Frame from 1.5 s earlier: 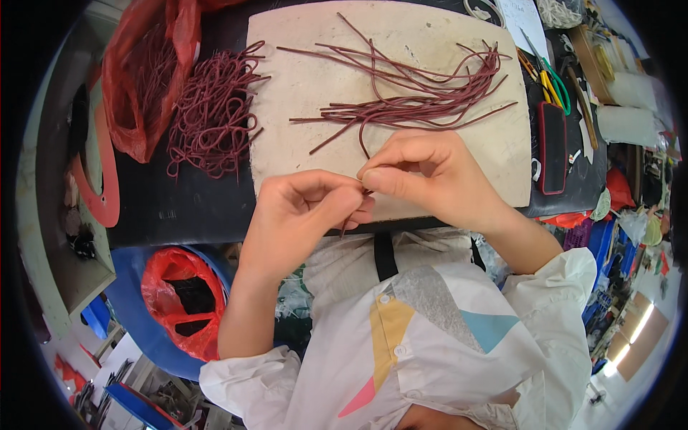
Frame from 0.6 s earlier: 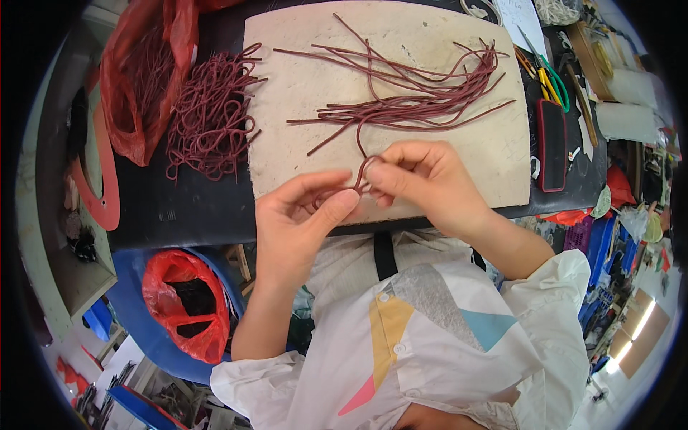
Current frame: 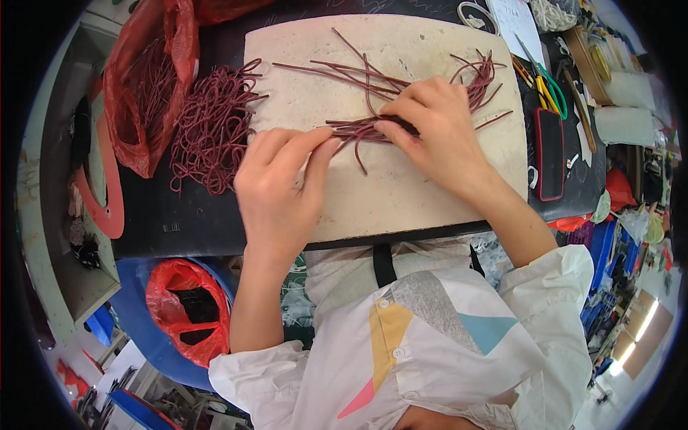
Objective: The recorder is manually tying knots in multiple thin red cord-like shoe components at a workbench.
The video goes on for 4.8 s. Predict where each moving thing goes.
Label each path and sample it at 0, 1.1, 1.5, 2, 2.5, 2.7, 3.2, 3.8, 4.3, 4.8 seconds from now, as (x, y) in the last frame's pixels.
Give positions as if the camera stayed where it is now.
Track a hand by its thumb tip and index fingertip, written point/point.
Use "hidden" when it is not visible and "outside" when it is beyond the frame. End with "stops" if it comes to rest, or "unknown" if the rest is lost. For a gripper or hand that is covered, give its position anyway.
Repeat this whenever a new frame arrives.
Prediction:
thin dark red cord: (349, 132) (361, 163) (356, 145) (353, 164) (337, 179) (336, 165) (357, 195) (350, 181) (363, 186) (354, 192)
left hand: (327, 147)/(325, 133) (347, 173)/(345, 156) (328, 167)/(320, 146) (346, 177)/(343, 160) (327, 196)/(322, 172) (333, 174)/(330, 158) (349, 194)/(347, 180) (323, 190)/(320, 182) (349, 202)/(350, 188) (336, 189)/(341, 173)
right hand: (394, 122)/(395, 118) (375, 166)/(367, 155) (391, 177)/(393, 167) (373, 154)/(382, 121) (375, 149)/(376, 131) (363, 210)/(371, 191) (369, 173)/(359, 168) (384, 188)/(380, 181) (377, 172)/(374, 157) (375, 182)/(367, 169)

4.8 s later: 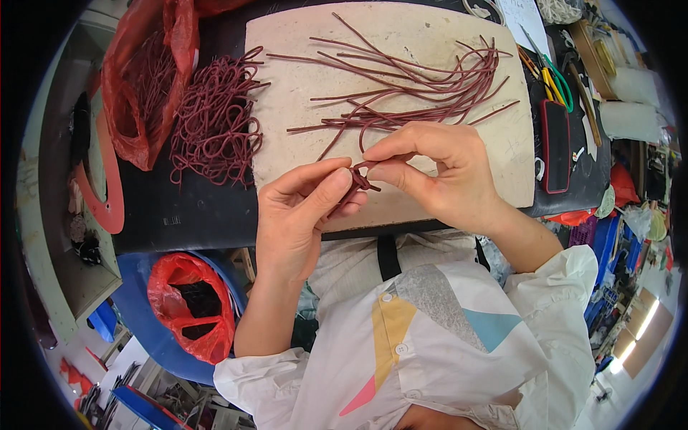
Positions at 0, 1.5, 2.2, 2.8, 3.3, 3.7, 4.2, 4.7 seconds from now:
thin dark red cord: (359, 181) (345, 177) (338, 192) (368, 189) (385, 228) (369, 189) (357, 184) (353, 176)
left hand: (340, 177)/(346, 160) (323, 175)/(330, 162) (298, 179)/(312, 176) (350, 189)/(355, 169) (371, 231)/(377, 222) (354, 198)/(354, 170) (333, 186)/(337, 175) (321, 179)/(323, 166)
right hand: (382, 170)/(374, 156) (372, 189)/(371, 178) (379, 206)/(381, 199) (383, 180)/(378, 176) (388, 196)/(377, 213) (392, 185)/(385, 168) (384, 165)/(376, 176) (390, 144)/(379, 160)

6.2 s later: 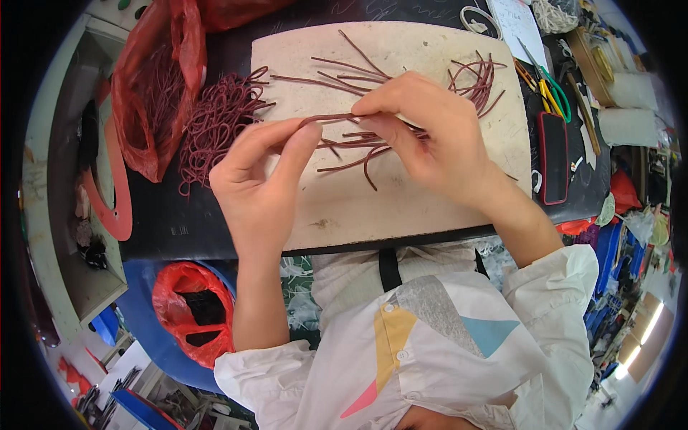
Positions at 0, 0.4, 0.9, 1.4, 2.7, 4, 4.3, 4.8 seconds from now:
thin dark red cord: (335, 117) (325, 131) (331, 144) (346, 160) (364, 194) (351, 194) (351, 183) (359, 199)
left hand: (310, 132)/(305, 115) (303, 140)/(295, 126) (303, 162)/(295, 141) (339, 180)/(332, 153) (360, 200)/(362, 189) (340, 204)/(338, 190) (336, 197)/(333, 182) (342, 196)/(347, 181)
right hand: (376, 121)/(368, 112) (344, 144)/(334, 126) (391, 141)/(395, 137) (365, 159)/(374, 148) (368, 188)/(368, 176) (382, 199)/(378, 190) (383, 177)/(381, 166) (380, 186)/(369, 164)

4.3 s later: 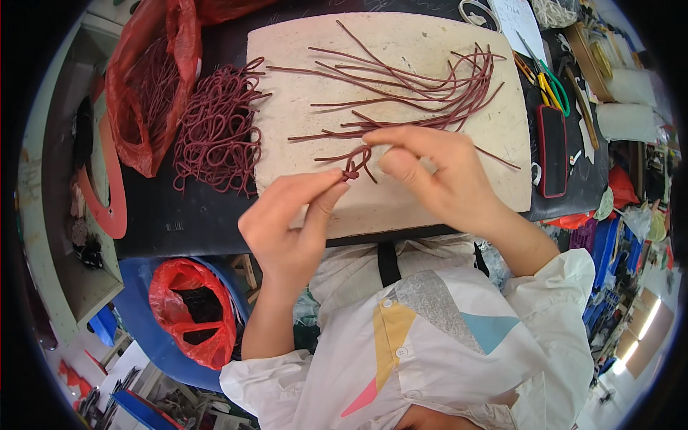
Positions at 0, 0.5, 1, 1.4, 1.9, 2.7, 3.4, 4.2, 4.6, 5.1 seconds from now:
thin dark red cord: (350, 173) (359, 189) (363, 187) (366, 181) (363, 180) (357, 182) (338, 181) (334, 195) (343, 181) (356, 198)
left hand: (335, 187)/(333, 171) (342, 186)/(347, 170) (349, 188)/(351, 173) (345, 182)/(352, 172) (347, 183)/(349, 169) (338, 185)/(348, 174) (315, 186)/(323, 172) (296, 187)/(309, 183) (318, 181)/(316, 160) (341, 214)/(324, 182)
right hand: (384, 166)/(381, 155) (381, 176)/(370, 152) (375, 170)/(368, 151) (375, 164)/(374, 151) (381, 168)/(378, 159) (369, 189)/(367, 175) (372, 179)/(373, 170) (374, 200)/(371, 195) (370, 186)/(357, 161) (370, 187)/(360, 195)

